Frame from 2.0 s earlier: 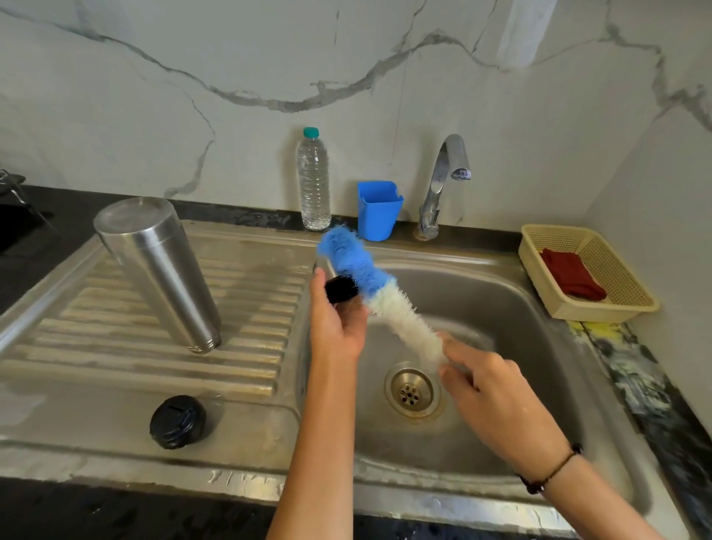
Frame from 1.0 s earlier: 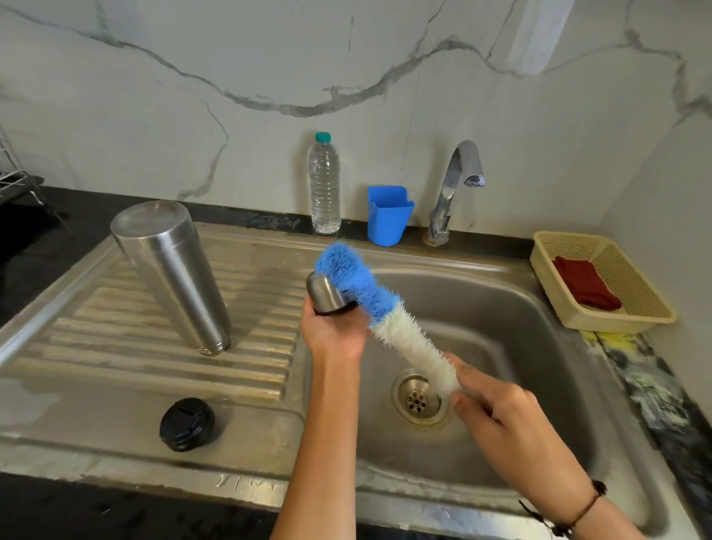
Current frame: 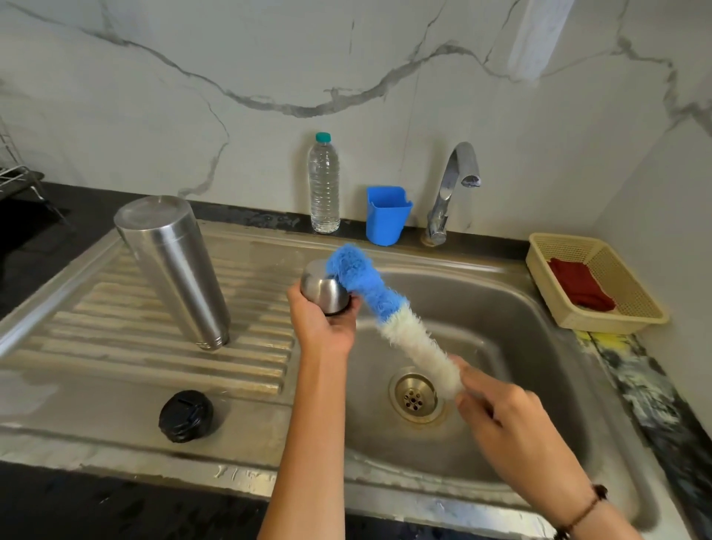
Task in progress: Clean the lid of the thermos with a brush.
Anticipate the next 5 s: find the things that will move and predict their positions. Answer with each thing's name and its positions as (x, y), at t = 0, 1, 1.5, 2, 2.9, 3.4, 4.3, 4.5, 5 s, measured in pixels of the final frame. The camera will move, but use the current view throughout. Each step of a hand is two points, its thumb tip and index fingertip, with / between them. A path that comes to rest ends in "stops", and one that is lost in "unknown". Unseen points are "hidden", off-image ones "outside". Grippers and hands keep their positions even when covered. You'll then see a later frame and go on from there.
small steel thermos cap: (324, 286) (291, 282) (290, 280) (284, 287) stops
black thermos stopper lid: (186, 415) (186, 415) (186, 415) (236, 360) (328, 259) (359, 270) (335, 276) (315, 287) (317, 290)
blue and white bottle brush: (414, 337) (381, 316) (377, 298) (351, 308) (417, 202) (395, 189) (413, 234) (393, 309) (386, 314)
left hand: (314, 274)/(330, 270) (306, 286)/(275, 266) (305, 286)/(275, 267) (232, 367)/(199, 344) (328, 237)/(324, 250) (354, 257)/(355, 262) (326, 266)/(331, 270) (308, 276)/(309, 278) (313, 279)/(313, 274)
right hand: (455, 396)/(435, 384) (417, 362)/(395, 327) (413, 332)/(396, 301) (388, 345)/(367, 312) (460, 217)/(444, 194) (420, 186)/(422, 186) (451, 259)/(437, 236) (429, 354)/(409, 320) (426, 353)/(400, 328)

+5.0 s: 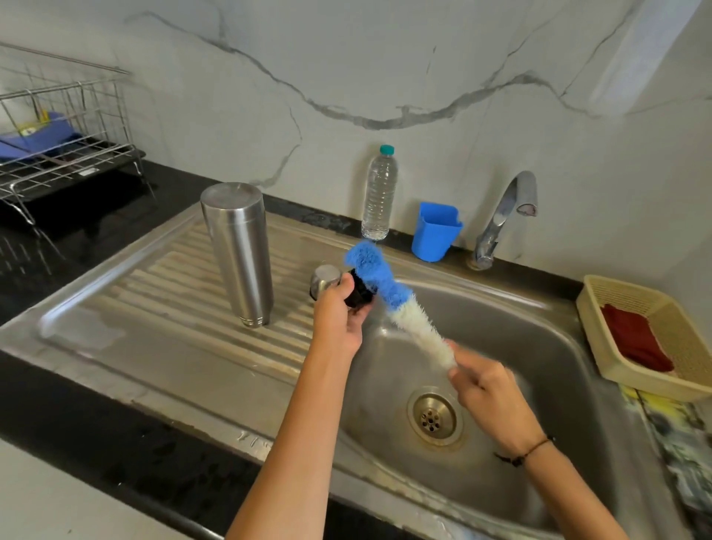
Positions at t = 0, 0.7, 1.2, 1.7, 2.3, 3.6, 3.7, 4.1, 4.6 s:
black thermos stopper lid: (357, 289) (338, 301) (380, 282) (380, 289) (361, 289) (382, 279) (388, 280) (383, 289) (393, 296)
blue and white bottle brush: (418, 325) (407, 339) (440, 321) (449, 333) (450, 335) (445, 302) (449, 300) (471, 318) (453, 309)
left hand: (354, 280)/(356, 276) (337, 288)/(339, 288) (378, 275)/(382, 268) (376, 281)/(381, 278) (365, 280)/(356, 279) (389, 279)/(376, 255) (396, 283)/(384, 254) (386, 283)/(374, 264) (395, 294)/(392, 276)
right hand: (452, 372)/(430, 342) (448, 382)/(422, 383) (472, 370)/(449, 344) (478, 382)/(461, 397) (498, 384)/(475, 330) (494, 342)/(472, 291) (499, 335)/(474, 287) (532, 352)/(503, 293) (501, 340)/(481, 292)

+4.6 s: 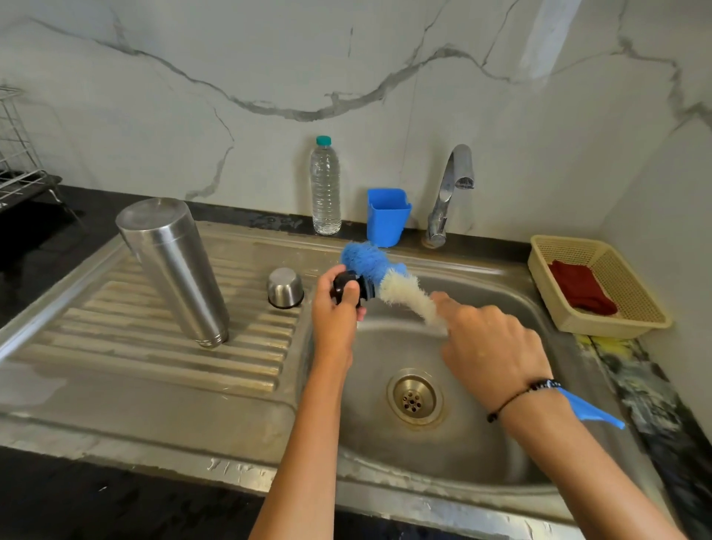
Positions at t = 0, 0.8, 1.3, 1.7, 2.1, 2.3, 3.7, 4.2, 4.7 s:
black thermos stopper lid: (350, 288) (355, 295) (347, 305) (341, 292) (357, 297) (360, 299) (320, 287) (334, 282) (352, 287)
blue and white bottle brush: (406, 293) (415, 301) (424, 326) (409, 318) (420, 303) (422, 304) (411, 318) (411, 297) (404, 300)
left hand: (351, 286)/(346, 269) (352, 279)/(344, 280) (341, 295)/(339, 290) (341, 289)/(327, 270) (334, 289)/(340, 287) (342, 288)/(353, 293) (322, 279)/(318, 285) (337, 274)/(325, 261) (343, 277)/(349, 262)
right hand: (455, 316)/(430, 272) (473, 331)/(444, 272) (481, 352)/(448, 293) (460, 350)/(433, 294) (477, 332)/(449, 272) (479, 338)/(450, 276) (473, 349)/(442, 288) (473, 335)/(441, 271) (461, 333)/(427, 289)

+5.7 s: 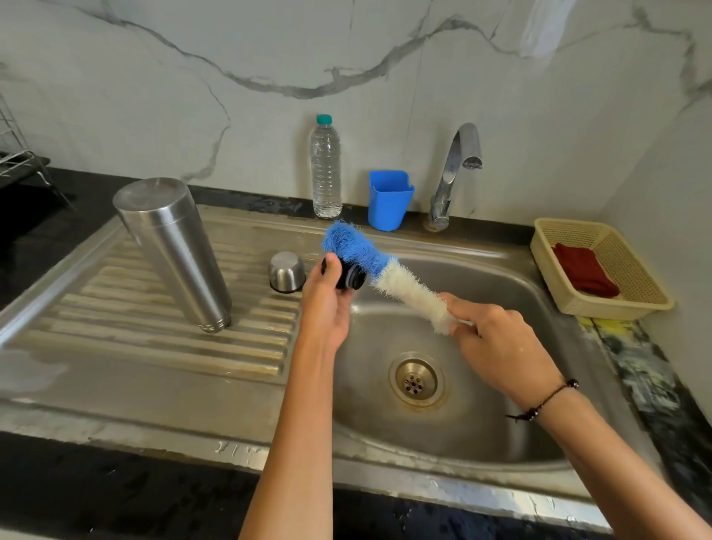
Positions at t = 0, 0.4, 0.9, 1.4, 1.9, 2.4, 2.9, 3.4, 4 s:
black thermos stopper lid: (346, 273) (341, 269) (339, 268) (339, 267) (341, 273) (334, 261) (338, 264) (330, 265) (339, 272)
left hand: (334, 256)/(346, 247) (329, 257)/(337, 253) (325, 259)/(333, 246) (321, 258)/(333, 245) (330, 264)/(338, 250) (317, 259)/(329, 248) (321, 251)/(340, 252) (310, 262)/(333, 252) (324, 270)/(345, 265)
right hand: (458, 320)/(423, 290) (459, 318)/(423, 290) (460, 317)/(427, 285) (464, 322)/(431, 296) (459, 327)/(425, 299) (470, 326)/(439, 293) (459, 323)/(437, 280) (445, 330)/(423, 285) (452, 334)/(428, 296)

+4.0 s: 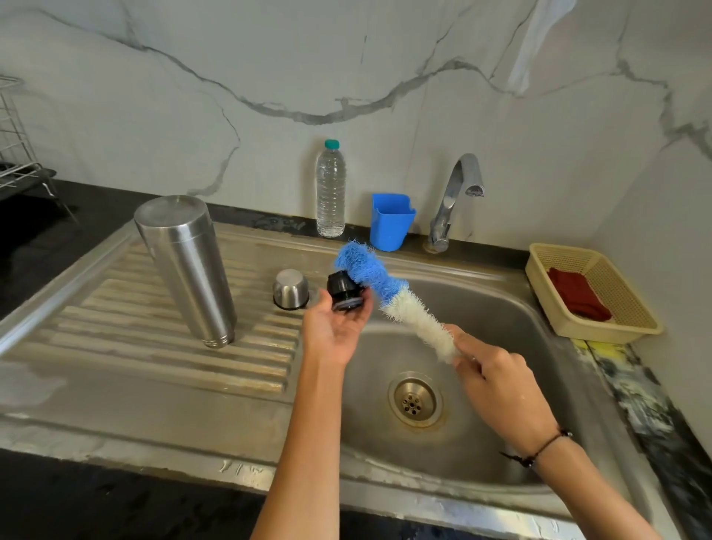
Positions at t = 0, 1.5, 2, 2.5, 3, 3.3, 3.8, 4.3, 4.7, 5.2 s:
black thermos stopper lid: (345, 291) (334, 288) (347, 288) (338, 274) (340, 282) (347, 286) (309, 291) (275, 340) stops
blue and white bottle brush: (414, 315) (411, 316) (414, 313) (416, 317) (414, 315) (410, 308) (394, 307) (366, 314) (359, 314) (411, 183)
left hand: (331, 288)/(351, 284) (329, 285)/(334, 267) (340, 288)/(337, 268) (332, 274)/(339, 257) (336, 278)/(340, 269) (341, 278)/(345, 272) (293, 280)/(309, 284) (282, 350)/(265, 330) (281, 362)/(262, 337) (348, 282)/(330, 255)
right hand: (458, 354)/(434, 315) (458, 349)/(433, 333) (463, 338)/(436, 313) (460, 360)/(450, 375) (455, 356)/(438, 352) (455, 342)/(433, 316) (439, 345)/(410, 310) (407, 341)/(381, 311) (403, 341)/(378, 313) (466, 183)/(450, 157)

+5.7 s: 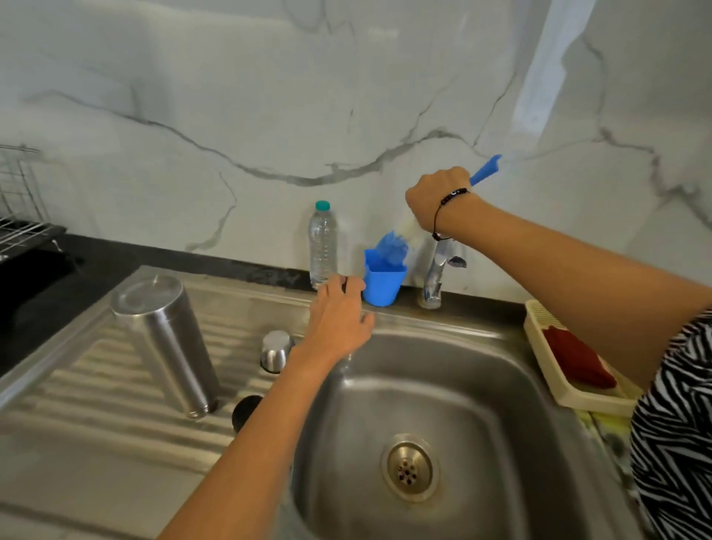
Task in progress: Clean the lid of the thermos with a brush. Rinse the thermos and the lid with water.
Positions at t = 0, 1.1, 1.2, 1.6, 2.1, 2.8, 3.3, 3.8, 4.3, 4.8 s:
blue and white bottle brush: (405, 230) (400, 255) (404, 243) stops
stainless steel thermos body: (170, 346) (170, 346) (170, 346) (172, 341) (124, 325) (396, 353) (406, 369) (424, 378) (429, 353) (448, 334)
left hand: (368, 308)/(362, 277) (350, 315)/(348, 287) (316, 317)/(317, 291) (218, 351)/(224, 317) (152, 323)/(156, 302) (416, 346)/(390, 340) (421, 365)/(399, 362) (439, 382)/(422, 371) (417, 311)/(428, 331) (453, 321)/(437, 290)
right hand: (435, 201)/(433, 206) (396, 230)/(393, 228) (378, 247)/(374, 243) (333, 361)/(317, 352) (361, 373)/(344, 362) (445, 295)/(444, 302) (426, 287)/(430, 297) (436, 297)/(435, 292) (438, 303)/(443, 297) (451, 309)/(448, 301)

